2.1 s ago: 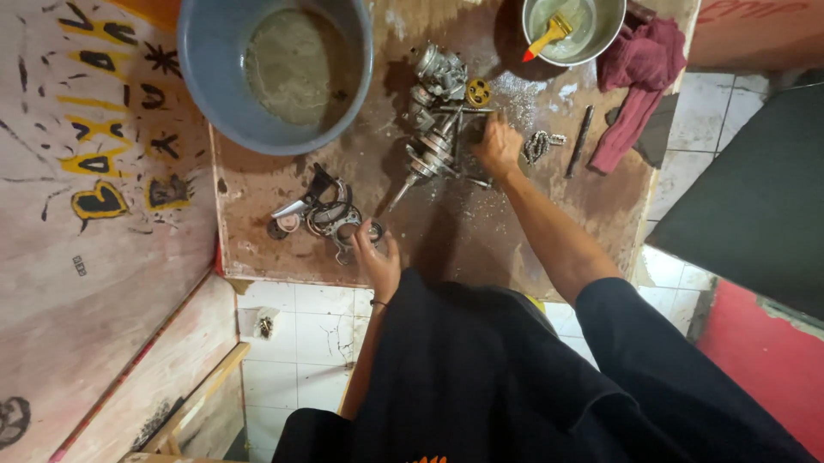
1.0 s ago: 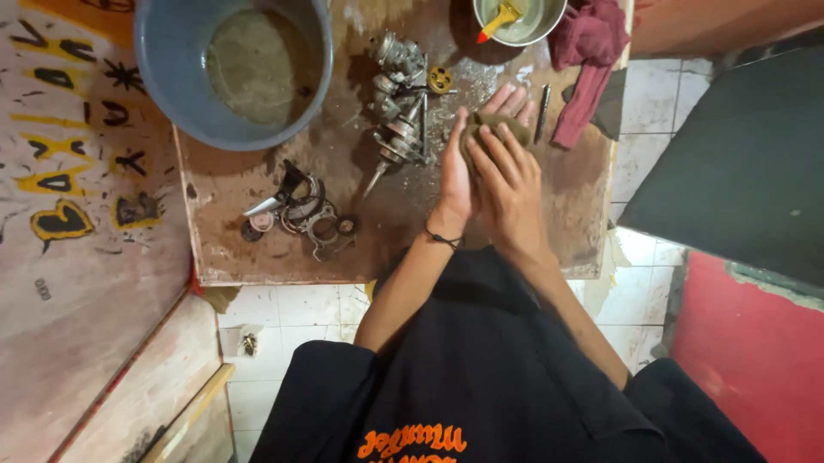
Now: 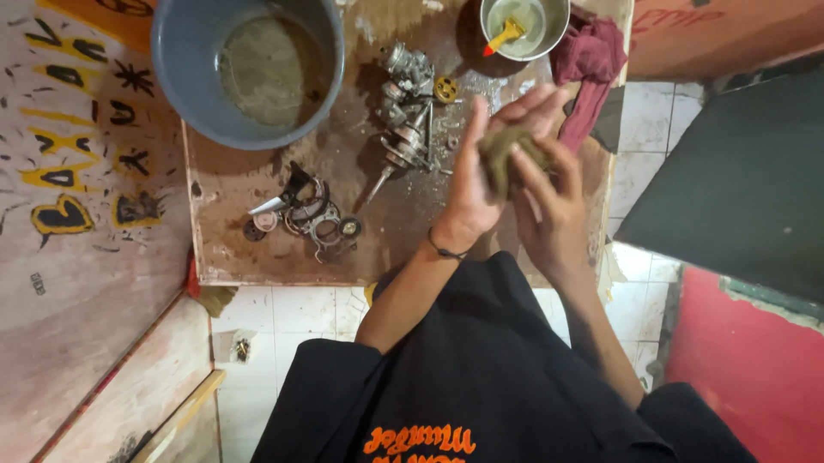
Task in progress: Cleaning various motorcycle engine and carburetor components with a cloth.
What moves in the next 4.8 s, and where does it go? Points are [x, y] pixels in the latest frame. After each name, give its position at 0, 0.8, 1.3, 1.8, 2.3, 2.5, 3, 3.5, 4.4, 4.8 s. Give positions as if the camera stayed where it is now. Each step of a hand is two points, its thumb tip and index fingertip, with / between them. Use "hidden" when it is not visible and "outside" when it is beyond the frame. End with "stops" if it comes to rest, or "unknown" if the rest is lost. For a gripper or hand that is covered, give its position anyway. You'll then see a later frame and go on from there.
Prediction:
silver metal gear: hidden [494, 151] [515, 164] [508, 169] [503, 169] [493, 157] [507, 100] [459, 83] [435, 133] [437, 138]
olive green cloth: [514, 157] [505, 196] [509, 189] [532, 175] [537, 185] [509, 207] [512, 152] [515, 95] [495, 158] [484, 174]
left hand: [460, 97]/[537, 89] [461, 87]/[545, 90] [487, 97]/[579, 117] [475, 95]/[571, 120] [469, 99]/[558, 114] [462, 85]/[545, 99] [453, 28]/outside [418, 25]/outside [354, 70]/outside [361, 67]/outside
right hand: [513, 187]/[516, 152] [518, 213]/[520, 211] [514, 218]/[508, 199] [536, 204]/[531, 191] [545, 210]/[536, 193] [513, 230]/[508, 212] [517, 177]/[507, 156] [515, 131]/[506, 95] [495, 189]/[485, 173] [496, 201]/[484, 186]

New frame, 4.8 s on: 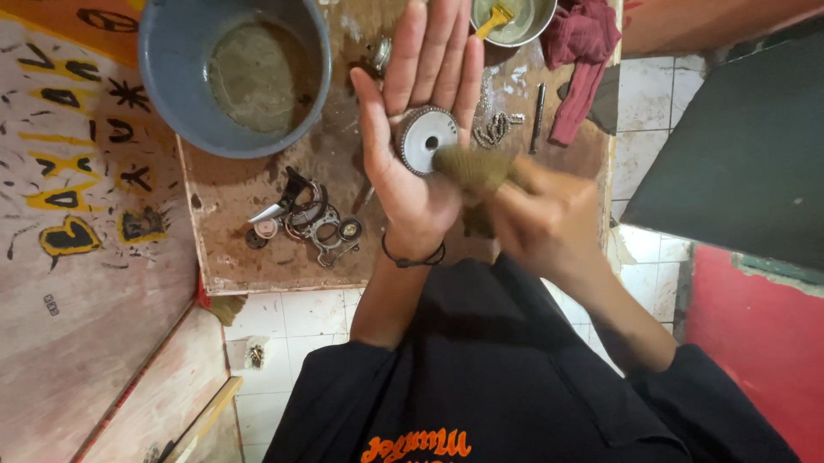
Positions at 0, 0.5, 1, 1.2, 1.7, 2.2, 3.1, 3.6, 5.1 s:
silver metal gear: [429, 141] [429, 142] [429, 147] [426, 148] [446, 161] [440, 168] [459, 168] [471, 154] hidden
olive green cloth: [479, 174] [485, 164] [501, 159] [497, 155] [485, 179] [476, 190] [501, 176] [502, 173] [494, 140]
left hand: [347, 76]/outside [357, 81]/[415, 13] [357, 83]/[404, 17] [355, 101]/[405, 38] [366, 111]/[458, 74] [369, 106]/[471, 81] [403, 103]/[520, 106] [446, 78]/[541, 100] [438, 74]/[537, 95]
right hand: [493, 201]/[480, 186] [495, 195]/[479, 178] [506, 193]/[498, 175] [502, 185]/[496, 172] [489, 205]/[493, 203] [491, 220]/[479, 205] [520, 211]/[502, 188] [510, 203]/[495, 182] [502, 171]/[504, 138]

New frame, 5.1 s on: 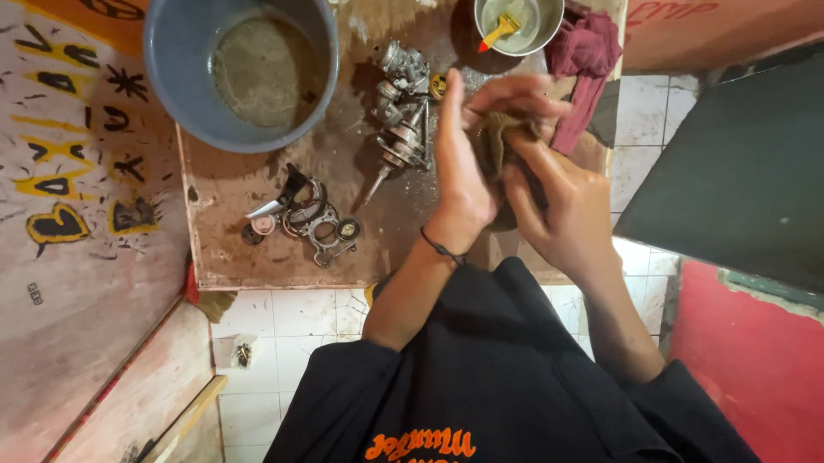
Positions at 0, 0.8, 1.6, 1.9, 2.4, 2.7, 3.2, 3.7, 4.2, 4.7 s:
silver metal gear: hidden [500, 129] [470, 125] [488, 129] [484, 134] [482, 137] [472, 121] [475, 131] [480, 135] [485, 138]
olive green cloth: [502, 144] [506, 195] [489, 167] [525, 159] [516, 174] [511, 178] [491, 147] [473, 154] [515, 130] [538, 187]
left hand: [451, 76]/[548, 101] [458, 91]/[536, 113] [423, 78]/[492, 70] [446, 79]/[522, 74] [470, 89]/[555, 82] [432, 80]/[521, 113] [437, 82]/[514, 68] [418, 96]/[505, 87] [441, 77]/[545, 89] [416, 82]/[506, 95]
right hand: [509, 175]/[512, 143] [520, 143]/[509, 141] [486, 197]/[478, 167] [571, 139]/[561, 108] [524, 157]/[517, 128] [517, 198]/[507, 182] [500, 186]/[501, 128] [493, 186]/[480, 158] [519, 157]/[513, 126] [574, 162]/[557, 148]

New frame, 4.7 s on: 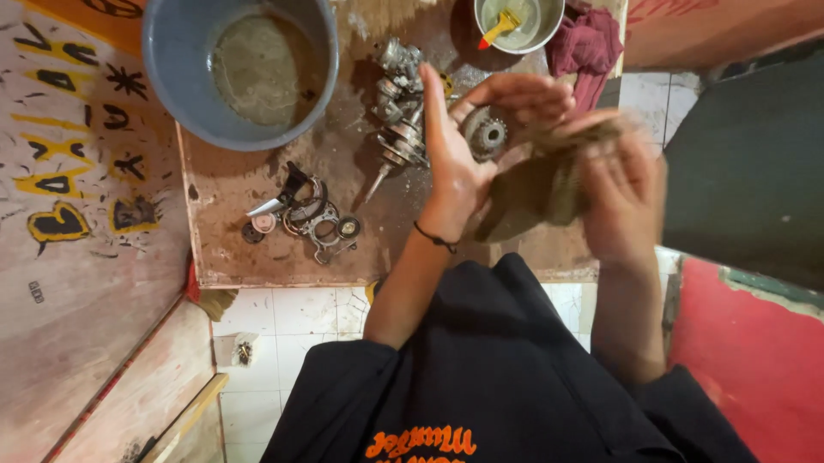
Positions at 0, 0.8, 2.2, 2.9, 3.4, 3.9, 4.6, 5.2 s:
silver metal gear: [487, 134] [496, 138] [491, 139] [488, 150] [487, 153] [494, 155] [473, 148] [478, 145]
olive green cloth: [541, 183] [540, 166] [557, 172] [540, 186] [527, 199] [516, 206] [522, 192] [511, 171]
left hand: [418, 78]/[509, 90] [441, 82]/[525, 96] [439, 93]/[490, 70] [472, 116]/[495, 86] [463, 131]/[480, 97] [477, 136]/[487, 90] [454, 126]/[453, 64] [435, 97]/[500, 41]
right hand: [577, 158]/[560, 144] [546, 197]/[536, 161] [557, 195]/[537, 165] [547, 198]/[547, 159] [521, 217]/[510, 185] [511, 231]/[495, 194] [528, 205]/[509, 169] [512, 188]/[505, 155]

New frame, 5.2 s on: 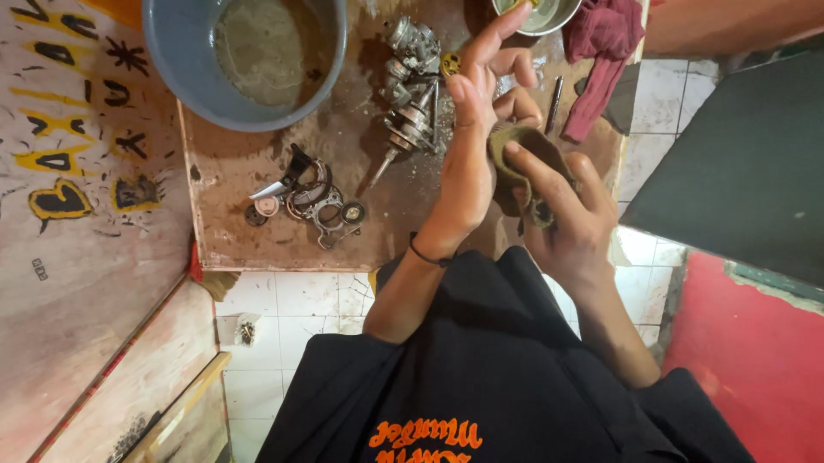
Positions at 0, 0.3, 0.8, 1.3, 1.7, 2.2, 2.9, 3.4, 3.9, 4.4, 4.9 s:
silver metal gear: [490, 140] [493, 138] [494, 147] [487, 150] [501, 158] [545, 141] [588, 125] [582, 118] hidden hidden hidden
olive green cloth: [523, 167] [517, 183] [558, 200] [512, 199] [633, 167] [543, 148] [571, 129] [542, 121] [536, 97] [505, 155] [544, 99]
left hand: [447, 88]/[517, 28] [443, 114]/[502, 32] [409, 111]/[495, 40] [420, 105]/[488, 43] [386, 92]/[513, 21] [482, 93]/[555, 51] [520, 109]/[508, 41] [491, 117]/[541, 108] [531, 76]/[585, 30] [450, 40]/outside [516, 93]/[564, 54]
right hand: [523, 185]/[518, 150] [521, 212]/[509, 173] [567, 210]/[573, 177] [506, 219]/[511, 176] [694, 183]/[683, 160] [548, 180]/[548, 154] [603, 125]/[597, 104] [670, 115]/[599, 76] [534, 161]/[541, 107] [511, 181]/[527, 150] [555, 110]/[570, 92]

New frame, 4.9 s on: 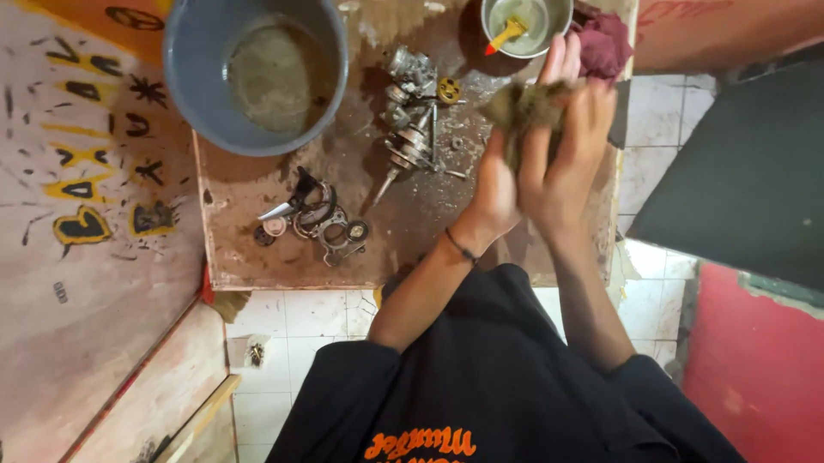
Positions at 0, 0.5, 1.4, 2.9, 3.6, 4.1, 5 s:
silver metal gear: hidden [601, 132] [504, 147] hidden [454, 112] [445, 120] [458, 127]
olive green cloth: [529, 113] [625, 85] [725, 115] [514, 121] [556, 125] [476, 144] [500, 139]
left hand: [503, 108]/[547, 72] [517, 129]/[527, 86] [494, 131]/[496, 125] [455, 63]/[536, 51] [379, 58]/[455, 5] [386, 75]/[464, 70] [366, 82]/[460, 41]
right hand: [539, 123]/[552, 106] [647, 91]/[614, 60] [769, 131]/[755, 111] [535, 103]/[531, 85] [613, 126]/[591, 76] [496, 179]/[471, 116] [482, 172]/[482, 105]

